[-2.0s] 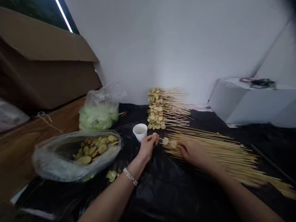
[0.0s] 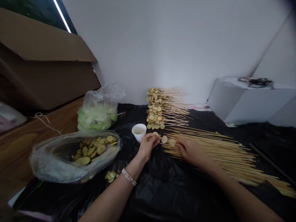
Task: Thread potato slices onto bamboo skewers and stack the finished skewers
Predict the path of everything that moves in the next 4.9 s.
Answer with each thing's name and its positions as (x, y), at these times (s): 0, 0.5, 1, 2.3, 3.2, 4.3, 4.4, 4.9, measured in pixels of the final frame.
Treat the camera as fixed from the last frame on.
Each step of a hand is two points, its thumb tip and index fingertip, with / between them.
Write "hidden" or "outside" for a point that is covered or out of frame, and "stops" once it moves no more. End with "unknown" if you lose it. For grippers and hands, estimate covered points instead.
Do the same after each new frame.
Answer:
bamboo skewer with potato slices: (173, 143) (173, 144) (172, 143) (172, 142) (179, 117) (165, 115) hidden hidden
small potato slice: (156, 134) (157, 135) (156, 135) (157, 135) (166, 113) hidden hidden hidden
left hand: (158, 135)/(157, 136) (159, 135)/(158, 136) (157, 134)/(153, 136) (159, 135)/(155, 137) (165, 140)/(166, 145) stops
right hand: (178, 143)/(178, 149) (177, 145)/(177, 149) (177, 145)/(176, 149) (176, 144)/(176, 149) (185, 118)/(182, 119) (173, 116)/(170, 118) (176, 121)/(173, 123) (186, 136)/(184, 139)

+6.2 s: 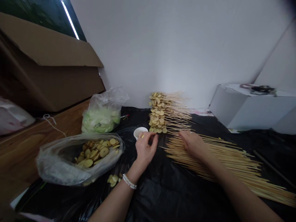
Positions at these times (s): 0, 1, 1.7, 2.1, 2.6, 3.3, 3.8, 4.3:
white paper cup: (140, 134) (165, 140) (170, 140) (167, 141) (167, 141) (173, 139) stops
bare bamboo skewer: (197, 152) (203, 149) (198, 153) (195, 155) (194, 157) (198, 154) stops
small handful of potato slices: hidden (163, 139) (170, 139) hidden hidden (155, 142) stops
left hand: (156, 137)/(156, 135) (165, 146)/(163, 130) (168, 147)/(171, 140) (167, 147)/(168, 141) (166, 146)/(167, 143) (157, 134)/(159, 138) (173, 150)/(176, 148) (164, 138)/(161, 141)
right hand: (182, 136)/(181, 137) (175, 138)/(175, 139) (179, 139)/(174, 134) (171, 148)/(168, 139) (171, 149)/(166, 140) (181, 137)/(178, 131) stops

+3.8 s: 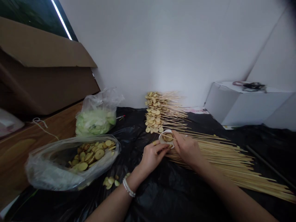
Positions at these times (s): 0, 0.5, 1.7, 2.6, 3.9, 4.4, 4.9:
white paper cup: (167, 139) (169, 139) (139, 135) stops
bare bamboo skewer: (194, 152) (194, 152) (194, 152) (188, 155) (194, 152) (199, 150) (199, 150)
small handful of potato slices: (150, 142) (150, 141) hidden (158, 151) (158, 154) (154, 151) (154, 150)
left hand: (169, 150)/(172, 147) (159, 138)/(157, 141) (131, 126)/(134, 130) (153, 136)/(164, 140) (164, 145)/(163, 143) (159, 141)/(159, 138) (158, 140)/(159, 137)
right hand: (174, 139)/(172, 131) (176, 137)/(173, 130) (173, 139)/(171, 131) (162, 155)/(162, 149) (169, 146)/(166, 145) (175, 139)/(169, 135) (176, 140)/(169, 136)

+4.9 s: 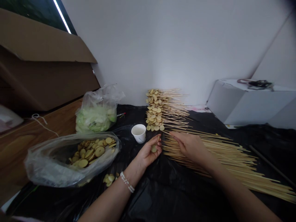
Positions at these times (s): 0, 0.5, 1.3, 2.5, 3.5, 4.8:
left hand: (158, 139)/(159, 135) (158, 138)/(158, 136) (159, 139)/(159, 135) (163, 141)/(160, 139) (160, 137)/(160, 143) (160, 136)/(164, 141)
right hand: (177, 139)/(170, 134) (175, 142)/(169, 139) (175, 144)/(170, 141) (176, 148)/(172, 147) (173, 149)/(169, 148) (171, 145)/(170, 148)

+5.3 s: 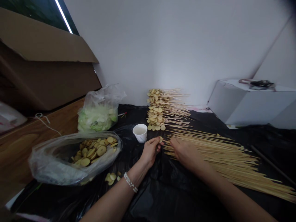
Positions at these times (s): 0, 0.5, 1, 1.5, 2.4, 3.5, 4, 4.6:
bare bamboo skewer: (200, 152) (200, 152) (201, 153) (200, 152) (200, 153) (202, 150) (214, 138) hidden
left hand: (161, 137)/(163, 140) (163, 138)/(163, 141) (165, 139)/(165, 143) (162, 136)/(165, 141) (161, 137)/(165, 141) (160, 136)/(162, 140) (158, 135)/(160, 139) (156, 134)/(159, 139)
right hand: (175, 145)/(173, 147) (176, 148)/(172, 148) (176, 148)/(172, 148) (172, 145)/(172, 147) (175, 147)/(172, 149) (175, 142)/(176, 147) (186, 136)/(185, 138) (165, 148)/(165, 147)

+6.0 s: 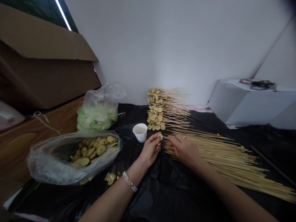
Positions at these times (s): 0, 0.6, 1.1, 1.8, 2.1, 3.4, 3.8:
left hand: (162, 138)/(161, 135) (160, 138)/(160, 134) (161, 137)/(159, 135) (163, 139)/(161, 136) (164, 139)/(161, 138) (162, 137)/(162, 140) (163, 138)/(163, 141)
right hand: (173, 143)/(168, 137) (173, 144)/(168, 139) (173, 144)/(168, 140) (173, 146)/(171, 146) (174, 146)/(172, 147) (171, 143)/(171, 144) (175, 145)/(172, 147)

